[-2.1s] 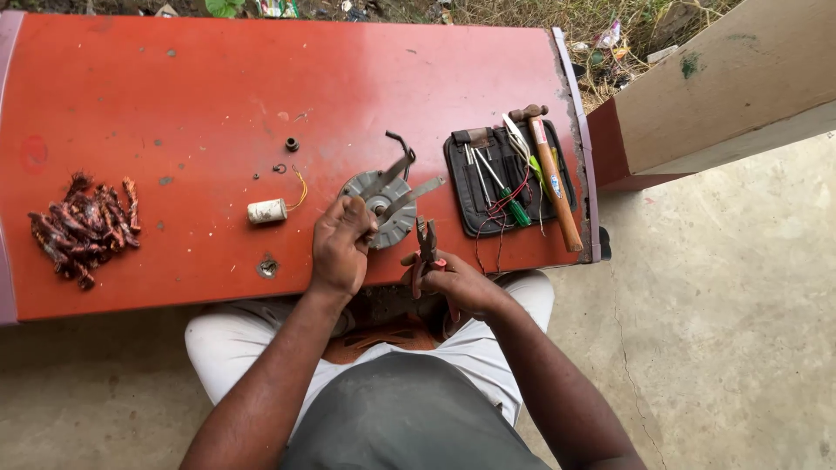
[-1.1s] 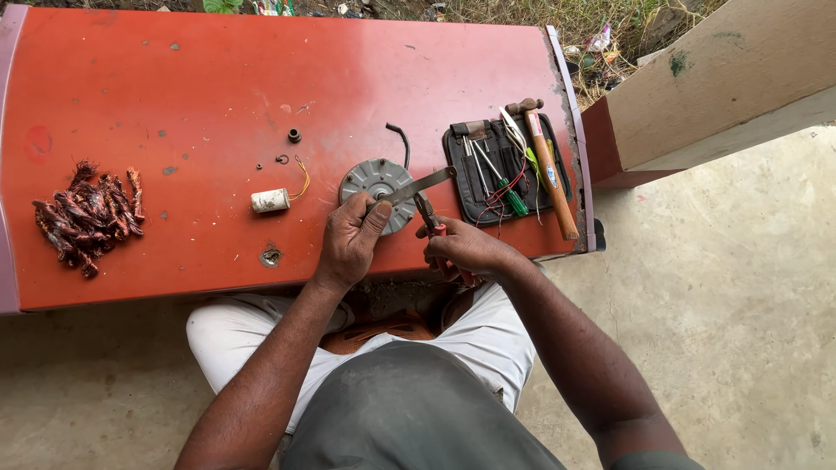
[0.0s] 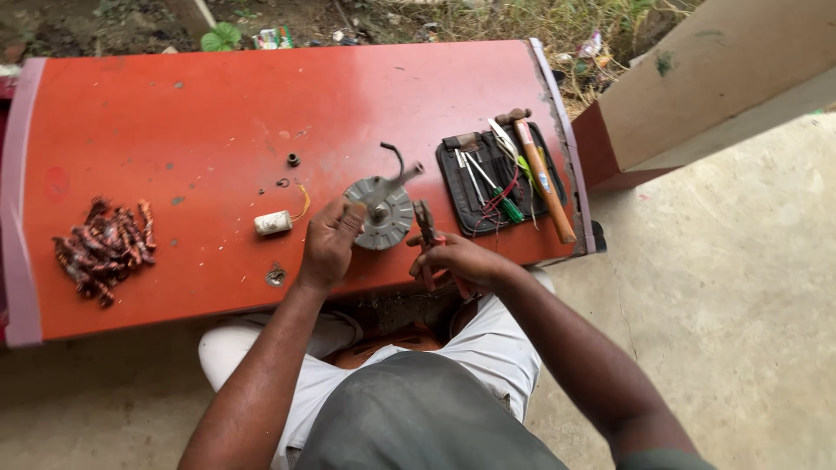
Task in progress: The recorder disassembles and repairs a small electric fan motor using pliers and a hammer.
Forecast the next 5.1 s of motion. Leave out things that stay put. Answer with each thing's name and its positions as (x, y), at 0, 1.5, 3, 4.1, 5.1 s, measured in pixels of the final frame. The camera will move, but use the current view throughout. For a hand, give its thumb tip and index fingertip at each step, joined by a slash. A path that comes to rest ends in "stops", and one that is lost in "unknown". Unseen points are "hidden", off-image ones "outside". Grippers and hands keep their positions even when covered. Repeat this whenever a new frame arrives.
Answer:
U-shaped metal strip bracket: (381, 192) (428, 226) (437, 244) (402, 244) (405, 247)
red-handled pliers: (430, 238) (456, 254) (454, 261) (426, 259) (429, 264)
grey electric fan motor: (379, 213) (379, 213) (219, 188) (214, 179) (212, 178)
left hand: (358, 208)/(355, 229) (393, 261)/(333, 197) (231, 200)/(245, 159) (264, 197)/(190, 176) (256, 178)/(170, 138)
right hand: (423, 258)/(409, 244) (447, 276)/(443, 266) (449, 288)/(439, 278) (424, 286)/(417, 279) (426, 290)/(416, 281)

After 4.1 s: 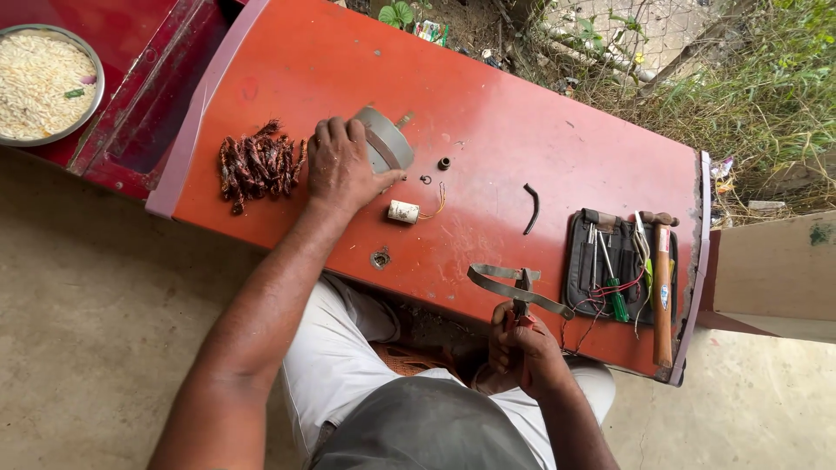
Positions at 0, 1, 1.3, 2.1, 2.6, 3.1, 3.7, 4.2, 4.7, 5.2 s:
U-shaped metal strip bracket: (504, 286) (504, 289) (510, 298) (495, 288) (480, 268) (483, 257) (486, 243) (467, 225) stops
red-handled pliers: (520, 312) (520, 317) (524, 325) (511, 314) (511, 293) (507, 281) (501, 301) (509, 302) (530, 275) (543, 247)
grey electric fan motor: (378, 144) (375, 141) (367, 149) (363, 163) stops
left hand: (399, 177)/(353, 128) (403, 157)/(354, 86) (384, 169)/(340, 115) (374, 206)/(328, 184) (483, 294)/(481, 253) (487, 277)/(486, 250) (479, 238)/(478, 237) (461, 215)/(463, 219) (466, 223)/(467, 223) (462, 222)/(464, 222)
right hand: (506, 336)/(501, 325) (505, 340)/(499, 326) (508, 348)/(501, 333) (497, 339)/(491, 326) (495, 313)/(494, 306) (494, 292)/(493, 284) (486, 317)/(481, 312) (494, 312)/(488, 305) (509, 291)/(539, 266) (621, 313)/(663, 299)

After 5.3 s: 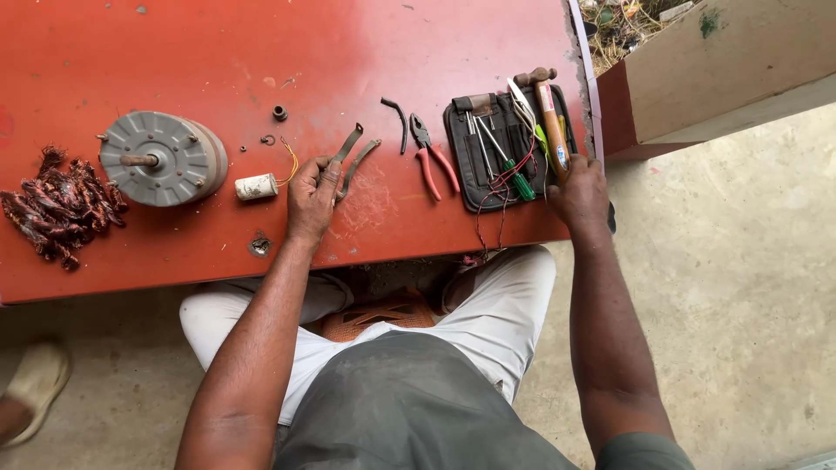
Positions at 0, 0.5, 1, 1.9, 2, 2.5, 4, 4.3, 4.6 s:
U-shaped metal strip bracket: (345, 163) (345, 163) (350, 165) (351, 166) (347, 166) (362, 176) (355, 185) (355, 181) (362, 177)
wooden-handled ball-peen hammer: (556, 138) (577, 132) (419, 213) (395, 211) (395, 212) (398, 221) (398, 205) (396, 208) (392, 221)
left hand: (337, 164)/(342, 166) (335, 164)/(340, 173) (344, 166)/(345, 174) (335, 164)/(342, 179) (335, 165)/(340, 183) (359, 191)/(355, 183) (364, 197)/(347, 219) (364, 192)/(347, 214) (359, 182)/(345, 208)
right hand: (552, 191)/(572, 157) (578, 179)/(596, 167) (424, 231)/(422, 233) (407, 224)/(425, 228) (408, 225)/(426, 228) (406, 229)/(424, 234) (411, 223)/(429, 230) (407, 228)/(427, 231) (399, 233)/(419, 235)

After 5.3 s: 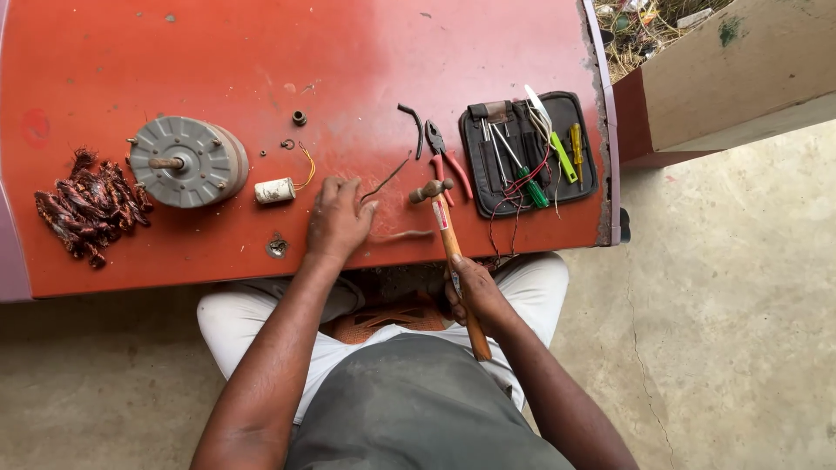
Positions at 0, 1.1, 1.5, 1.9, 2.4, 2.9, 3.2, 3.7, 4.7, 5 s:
U-shaped metal strip bracket: (379, 213) (363, 161) (358, 155) (359, 151) (361, 153) (347, 163) (331, 181) (376, 209) (385, 235) (370, 240)
wooden-handled ball-peen hammer: (453, 252) (435, 225) (413, 193) (412, 191) (412, 192) (448, 217) (475, 185) (527, 168) stops
left hand: (372, 204)/(357, 181) (354, 181)/(350, 165) (357, 180)/(353, 164) (356, 178)/(352, 160) (357, 179)/(354, 162) (337, 171)/(334, 159) (314, 184)/(313, 171) (351, 212)/(358, 200) (351, 209)/(366, 239) (328, 199)/(344, 231)
right hand: (457, 255)/(447, 277) (440, 232)/(439, 253) (415, 200)/(425, 217) (413, 202)/(427, 219) (414, 203)/(424, 223) (446, 226)/(447, 247) (468, 206)/(482, 208) (444, 187)/(439, 181) (416, 168)/(410, 201) (391, 182)/(390, 211)

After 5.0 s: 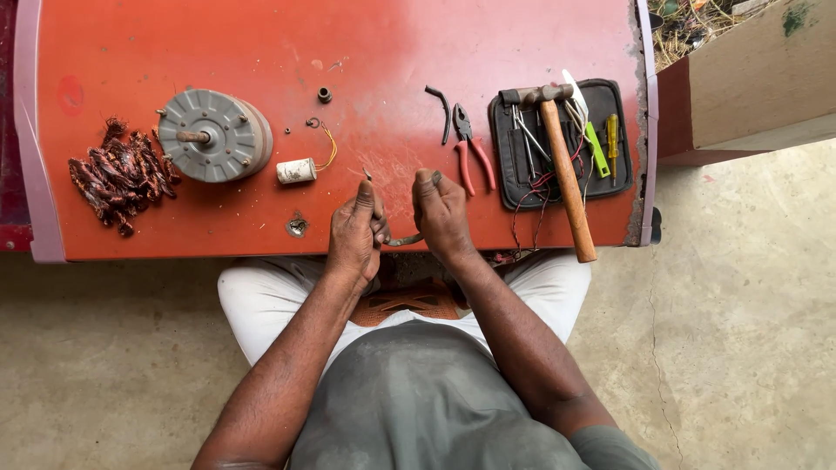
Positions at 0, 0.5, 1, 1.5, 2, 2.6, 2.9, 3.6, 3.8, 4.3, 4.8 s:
U-shaped metal strip bracket: (398, 228) (402, 227) (383, 215) (381, 210) (415, 216) (418, 210) (422, 190) stops
red-handled pliers: (469, 145) (469, 145) (469, 145) (482, 182) (428, 281) (435, 255) (433, 222) (429, 198) stops
left hand: (360, 185)/(374, 218) (368, 205)/(384, 217) (365, 217)/(379, 219) (367, 222)/(378, 203) (395, 227)/(406, 216) (400, 219)/(411, 208) (406, 193)/(416, 187) (413, 178)/(421, 177) stops
right hand: (424, 171)/(421, 201) (424, 186)/(409, 186) (474, 184)/(483, 171) (480, 209)/(464, 186) (466, 333)/(390, 287) (468, 318)/(402, 284) (463, 288)/(400, 252) (456, 259)/(403, 221) (451, 260)/(404, 224) (449, 253)/(406, 225) (455, 265)/(406, 224)

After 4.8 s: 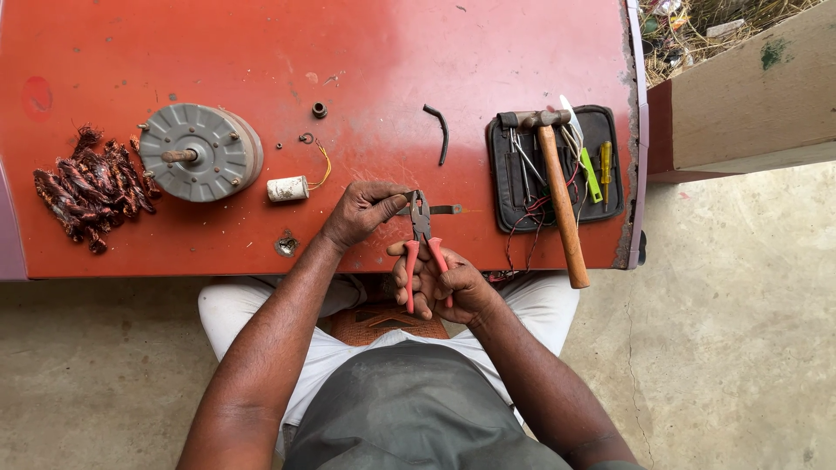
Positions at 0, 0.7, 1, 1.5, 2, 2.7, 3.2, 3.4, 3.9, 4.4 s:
U-shaped metal strip bracket: (410, 209) (410, 210) (411, 206) (402, 222) (396, 226) (394, 234) (395, 236) (384, 250) (382, 242) (375, 234)
red-handled pliers: (423, 244) (425, 249) (431, 252) (427, 250) (426, 300) (460, 265) (468, 260) (468, 260) (463, 245) (450, 239)
left hand: (404, 200)/(414, 195) (406, 203)/(413, 203) (405, 201)/(413, 211) (400, 204)/(408, 216) (377, 205)/(387, 220) (375, 221)/(384, 231) (353, 206)/(389, 214) (427, 244)/(446, 240) (434, 223)/(434, 229) (425, 210)/(431, 215)
right hand: (442, 293)/(392, 249) (423, 259)/(409, 266) (442, 259)/(416, 271) (435, 253)/(408, 268) (440, 321)/(403, 296) (453, 287)/(458, 242) (467, 286)/(464, 247) (476, 281)/(467, 240) (477, 280)/(455, 235) (456, 276)/(442, 217)

